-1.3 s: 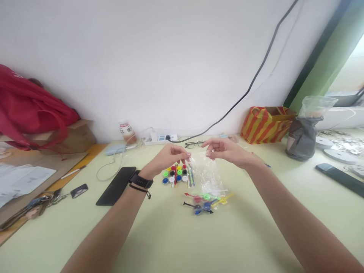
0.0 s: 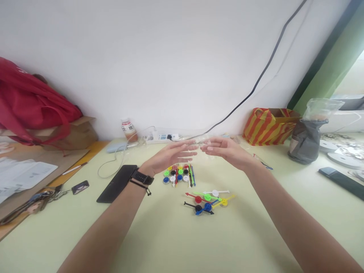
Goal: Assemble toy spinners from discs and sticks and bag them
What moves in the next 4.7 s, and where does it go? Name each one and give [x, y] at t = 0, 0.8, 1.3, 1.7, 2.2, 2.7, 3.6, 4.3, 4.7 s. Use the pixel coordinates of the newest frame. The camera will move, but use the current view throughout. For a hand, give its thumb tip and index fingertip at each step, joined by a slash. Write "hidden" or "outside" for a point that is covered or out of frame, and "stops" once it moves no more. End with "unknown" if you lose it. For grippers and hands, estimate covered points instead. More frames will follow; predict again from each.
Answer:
clear plastic zip bag: [199, 149] [195, 149] [205, 153] [200, 157] [201, 157] [201, 157] [200, 161] stops
white arrow spinner: [216, 193] [216, 193] [216, 193] [216, 193] [216, 193] [220, 149] [202, 159] [182, 169] [181, 169]
green arrow spinner: [208, 197] [208, 197] [208, 197] [208, 197] [208, 197] [208, 197] [208, 197] [208, 198] [221, 166]
left hand: [187, 145]/[196, 142] [172, 129]/[190, 130] [206, 177]/[215, 145] [190, 166]/[189, 140] [190, 170]/[194, 147] [191, 170]/[195, 152] [197, 167]/[205, 160] [190, 159]/[201, 154] [190, 159]/[200, 154]
right hand: [208, 150]/[204, 145] [218, 134]/[198, 150] [211, 135]/[198, 157] [215, 159]/[216, 160] [224, 196]/[223, 193] [225, 148]/[228, 150] [210, 151]/[212, 151] [207, 201]/[208, 198] [220, 166]/[216, 163]

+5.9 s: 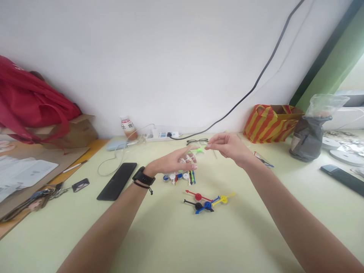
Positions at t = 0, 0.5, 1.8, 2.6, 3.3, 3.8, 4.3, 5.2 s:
clear plastic zip bag: [202, 155] [201, 159] [199, 159] [193, 143] [202, 155] [205, 155] [204, 156] [199, 157]
green arrow spinner: [200, 150] [197, 158] [192, 165] [184, 155] [188, 155] [192, 156] [192, 155] [188, 154]
red arrow spinner: [198, 196] [198, 196] [198, 196] [198, 194] [223, 131] [213, 146] [211, 152] [200, 164]
left hand: [198, 168]/[203, 150] [199, 166]/[208, 153] [189, 143]/[203, 156] [190, 149]/[190, 151] [194, 163]/[194, 160] [199, 165]/[194, 164] [200, 164]/[194, 162] [194, 162]/[189, 160]
right hand: [206, 147]/[210, 147] [204, 150]/[209, 150] [215, 154]/[213, 156] [204, 198]/[208, 197] [234, 126]/[231, 125] [219, 139]/[220, 140] [216, 144]/[218, 144] [221, 205]/[217, 203]

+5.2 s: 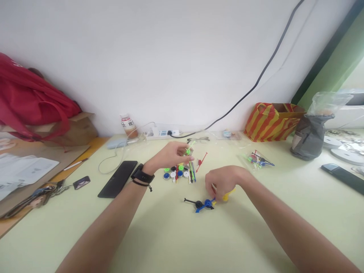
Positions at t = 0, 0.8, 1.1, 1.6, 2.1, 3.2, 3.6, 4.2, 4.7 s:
blue arrow spinner: [208, 203] [222, 139] [217, 147] [210, 151] [201, 157] [200, 157] [203, 157] [205, 157] [201, 155]
black arrow spinner: [198, 204] [198, 204] [198, 204] [198, 204] [198, 204] [222, 128] [214, 140] [207, 145] [195, 157]
right hand: [221, 203]/[218, 201] [231, 135]/[227, 136] [224, 140]/[219, 141] [217, 143]/[216, 145] [217, 151]/[219, 156] [232, 119]/[234, 120] [217, 130]/[220, 131] [216, 136]/[217, 138] [209, 139]/[211, 147]

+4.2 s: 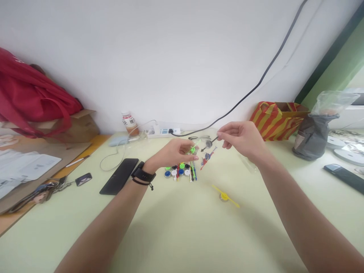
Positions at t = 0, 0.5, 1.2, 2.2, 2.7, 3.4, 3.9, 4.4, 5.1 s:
clear plastic zip bag: [205, 152] [200, 149] [186, 134] [207, 151] [207, 151] [207, 150] [206, 170] [208, 178] [208, 187]
green arrow spinner: [193, 150] [188, 146] [180, 139] [200, 158] [202, 160] [200, 157] [208, 175] [211, 183] [208, 193]
red arrow spinner: [204, 161] [201, 158] [193, 146] [210, 164] [210, 165] [211, 163] hidden hidden [215, 195]
blue arrow spinner: [208, 156] [203, 154] [188, 138] [206, 159] [207, 160] [207, 156] hidden hidden hidden
black arrow spinner: [209, 143] [197, 155] hidden hidden hidden hidden hidden hidden hidden
yellow arrow spinner: [224, 196] [224, 196] [225, 197] [220, 132] [217, 135] [198, 153] [201, 177] [203, 185] hidden
left hand: [200, 160]/[197, 156] [195, 156]/[195, 151] [193, 142]/[193, 135] [212, 166]/[209, 156] [213, 168]/[210, 155] [214, 163]/[211, 151] [212, 191]/[201, 159] [214, 198]/[206, 169] [211, 188]/[213, 180]
right hand: [218, 135]/[219, 137] [212, 137]/[213, 146] [220, 201]/[214, 193] [223, 124]/[229, 127] [220, 131]/[225, 134] [218, 147]/[217, 148] [223, 162]/[222, 166] [225, 176]/[219, 171] [216, 176]/[215, 172]

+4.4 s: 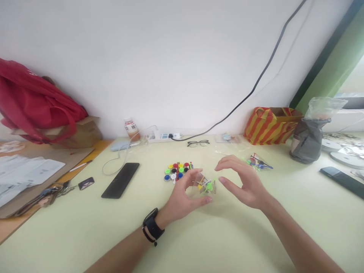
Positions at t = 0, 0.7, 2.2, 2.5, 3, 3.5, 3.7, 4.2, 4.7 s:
clear plastic zip bag: [206, 180] [206, 190] [202, 190] [204, 191] [221, 180] [219, 185] [220, 186] [210, 182] [211, 187]
green arrow spinner: [209, 186] [206, 195] [201, 196] [205, 196] [220, 185] [218, 188] [219, 188] [212, 189] [212, 193]
red arrow spinner: hidden [212, 197] [209, 201] [212, 201] [229, 188] [228, 193] [229, 194] [224, 193] [219, 193]
yellow arrow spinner: [201, 187] hidden [194, 198] [197, 196] [212, 184] [209, 188] [211, 189] [203, 192] [199, 194]
left hand: [212, 200]/[204, 172] [208, 190]/[210, 183] [200, 179]/[204, 177] [197, 176]/[200, 174] [203, 185]/[201, 181] [208, 189]/[208, 188] [208, 188]/[207, 191] [211, 201]/[204, 175] [202, 189]/[202, 174]
right hand: [221, 179]/[215, 173] [212, 178]/[212, 175] [214, 182]/[214, 181] [208, 179]/[209, 181] [223, 167]/[221, 171] [227, 162]/[227, 169] [229, 161]/[229, 168] [226, 168]/[222, 172] [220, 173]/[216, 177]

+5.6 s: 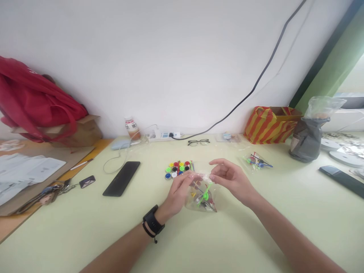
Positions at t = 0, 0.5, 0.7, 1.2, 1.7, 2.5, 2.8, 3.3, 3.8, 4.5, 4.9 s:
green arrow spinner: [206, 196] [209, 200] [207, 194] [207, 194] [207, 192] [206, 196] [206, 196] [206, 194] [204, 194] [204, 189] [205, 188]
red arrow spinner: [212, 204] [214, 207] [213, 201] [213, 199] [213, 198] [211, 204] [212, 202] [211, 199] [210, 199] [210, 195] [210, 194]
left hand: [196, 174]/[204, 177] [200, 176]/[201, 179] [198, 173]/[199, 175] [195, 172]/[196, 169] [193, 173]/[194, 171] stops
right hand: [212, 177]/[210, 166] [214, 187]/[209, 176] [214, 182]/[211, 173] [213, 172]/[211, 173] [216, 169]/[214, 171] [214, 170]/[213, 171] [215, 172]/[212, 170] [213, 173]/[211, 173] [214, 173]/[211, 173] [214, 172]/[211, 170] [216, 173]/[212, 174]

